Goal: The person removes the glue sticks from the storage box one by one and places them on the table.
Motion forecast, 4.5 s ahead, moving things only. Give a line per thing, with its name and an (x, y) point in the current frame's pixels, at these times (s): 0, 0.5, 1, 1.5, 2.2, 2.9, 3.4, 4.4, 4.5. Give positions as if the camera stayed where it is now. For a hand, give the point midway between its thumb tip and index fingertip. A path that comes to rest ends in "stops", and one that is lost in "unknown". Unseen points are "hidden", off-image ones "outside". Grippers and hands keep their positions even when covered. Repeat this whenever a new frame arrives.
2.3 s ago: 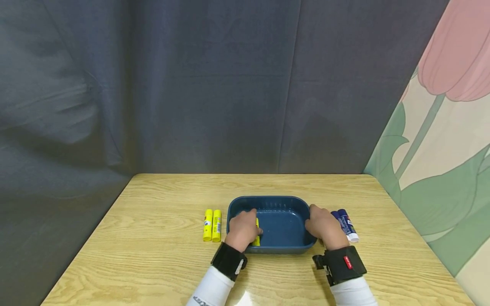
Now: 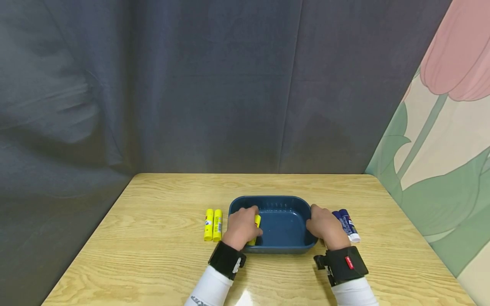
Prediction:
yellow glue stick: (255, 229) (250, 225) (241, 220) (225, 213) (204, 212) (194, 220) (196, 222) (200, 224) hidden
left hand: (266, 223) (261, 217) (251, 211) (235, 203) (212, 200) (201, 209) (204, 212) (206, 210) unknown

